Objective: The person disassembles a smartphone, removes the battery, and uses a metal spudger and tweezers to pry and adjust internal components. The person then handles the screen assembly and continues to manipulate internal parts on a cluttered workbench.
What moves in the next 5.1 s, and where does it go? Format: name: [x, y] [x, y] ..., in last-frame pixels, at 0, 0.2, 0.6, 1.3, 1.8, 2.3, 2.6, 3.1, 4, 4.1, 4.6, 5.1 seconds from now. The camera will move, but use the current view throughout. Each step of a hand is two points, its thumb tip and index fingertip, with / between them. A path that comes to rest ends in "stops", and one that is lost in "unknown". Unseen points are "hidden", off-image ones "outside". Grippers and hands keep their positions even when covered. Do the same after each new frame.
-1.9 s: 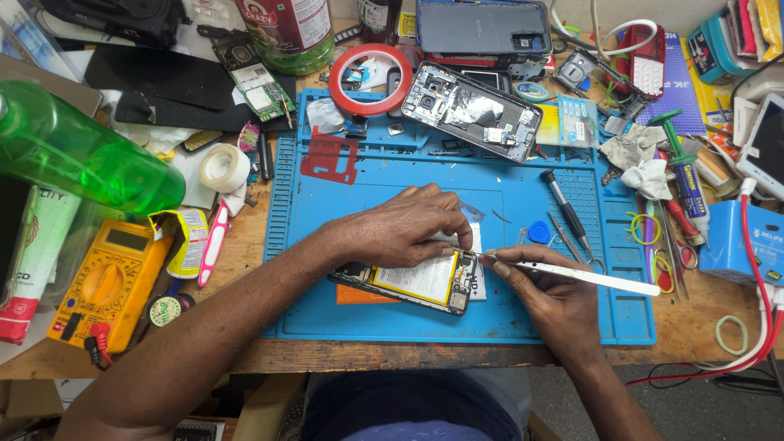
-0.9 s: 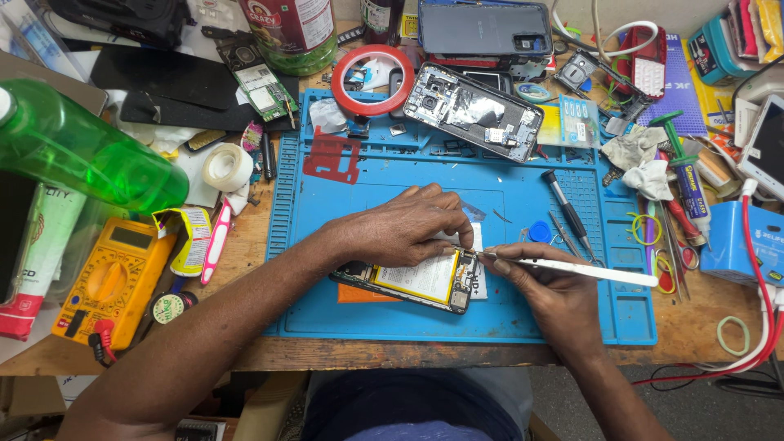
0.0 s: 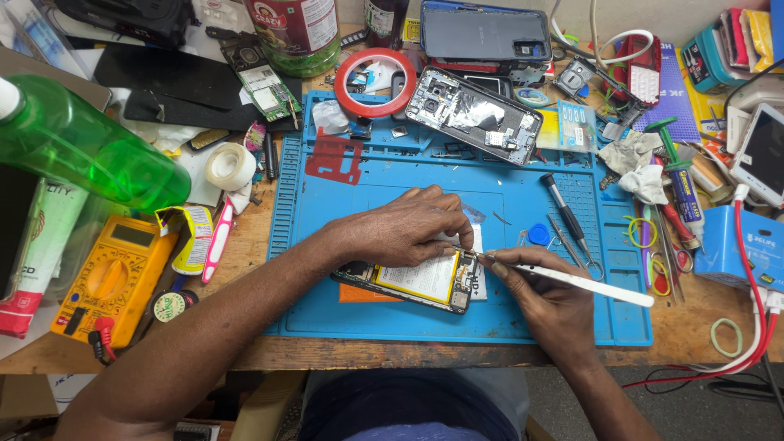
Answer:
metal tweezers: [566, 278] [561, 286] [562, 273] [597, 275] [598, 296] [599, 300] [584, 293] [563, 291] [562, 287] [563, 287] [564, 279] [566, 264]
left hand: [453, 259]/[462, 250] [453, 259]/[462, 252] [453, 260]/[460, 251] [469, 246]/[460, 247] [468, 249]/[470, 247] [472, 263]/[472, 258] [462, 219]/[466, 199] [460, 249]/[459, 243] [462, 247]/[463, 242] stops
right hand: [497, 271]/[494, 259] [495, 274]/[490, 261] [498, 269]/[495, 256] [532, 260]/[535, 245] [537, 279]/[540, 262] [566, 267]/[561, 248] [547, 270]/[535, 245] [505, 273]/[506, 256] [501, 267]/[501, 255] [501, 267]/[501, 255] [503, 268]/[500, 254] [512, 260]/[501, 250]

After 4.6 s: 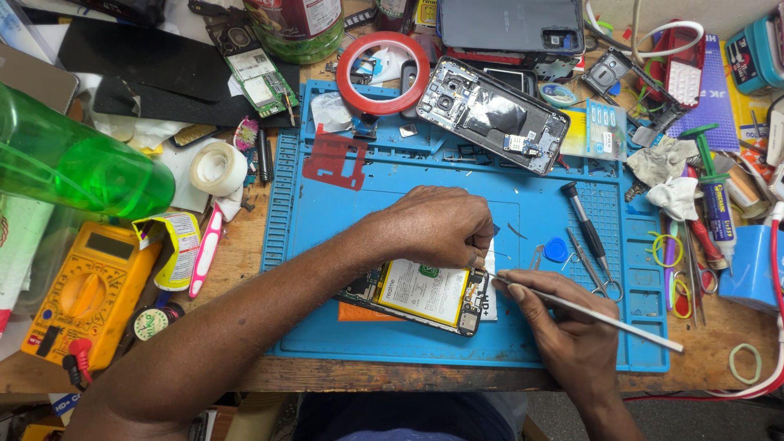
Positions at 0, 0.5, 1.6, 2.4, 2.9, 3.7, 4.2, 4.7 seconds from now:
metal tweezers: [582, 310] [584, 292] [578, 317] [547, 350] [561, 353] [588, 292] [582, 290] [583, 288]
right hand: [516, 291]/[512, 276] [525, 282]/[513, 270] [513, 292]/[507, 277] [515, 323]/[495, 299] [518, 313]/[506, 296] [521, 285]/[510, 273] [517, 284]/[508, 273] [516, 281]/[502, 268]

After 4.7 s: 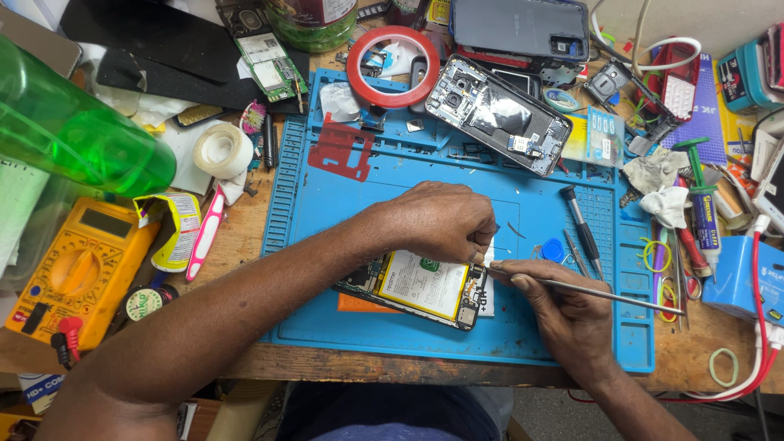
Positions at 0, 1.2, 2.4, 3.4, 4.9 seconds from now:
metal tweezers: [581, 289] [580, 276] [586, 282] [603, 319] [543, 266]
left hand: [474, 257]/[473, 253] [477, 258]/[469, 253] [475, 260]/[469, 255] [446, 287]/[452, 260] [411, 354]/[456, 266]
right hand: [516, 281]/[502, 267] [526, 272]/[512, 263] [529, 274]/[516, 266] [539, 295]/[535, 277] [552, 285]/[568, 259]

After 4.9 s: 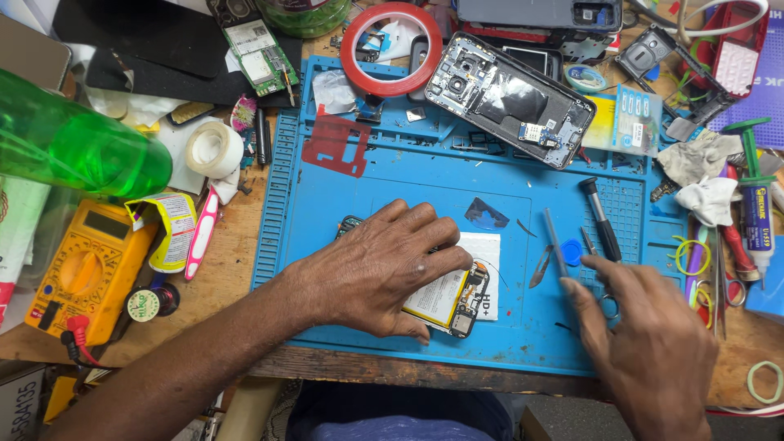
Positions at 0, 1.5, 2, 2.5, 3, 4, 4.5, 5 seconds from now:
metal tweezers: [562, 267] [547, 221] [547, 221] [547, 221] [559, 284] [558, 260] [577, 267] [572, 245]
right hand: [572, 287]/[591, 261] [486, 270]/[500, 270] [486, 271]/[500, 271] [485, 271]/[500, 272] [544, 306]/[575, 305] [534, 284]/[552, 242] [524, 280]/[526, 266] [522, 272]/[526, 248]

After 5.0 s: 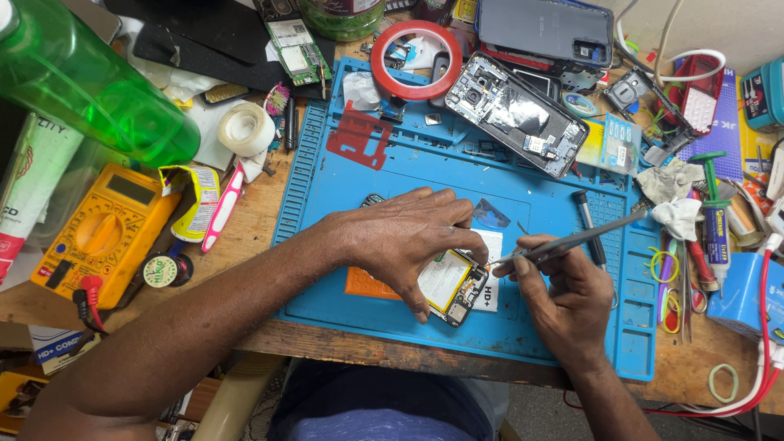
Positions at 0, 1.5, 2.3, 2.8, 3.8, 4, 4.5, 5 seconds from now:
metal tweezers: [566, 243] [542, 209] [479, 205] [539, 211] [551, 219] [548, 218] [533, 224] [512, 253]
opened smartphone with yellow-edged battery: [430, 272] [431, 271] [432, 269] [426, 271] [408, 228] stops
left hand: [413, 329]/[478, 264] [415, 327]/[478, 260] [414, 324]/[480, 244] [399, 333]/[459, 254] [449, 349]/[463, 281] stops
right hand: [520, 265]/[524, 243] [514, 232]/[508, 235] [478, 250]/[468, 231] [516, 236]/[513, 226] [507, 245]/[505, 234] [503, 246]/[501, 234] [488, 252]/[488, 238] [475, 270]/[476, 256]

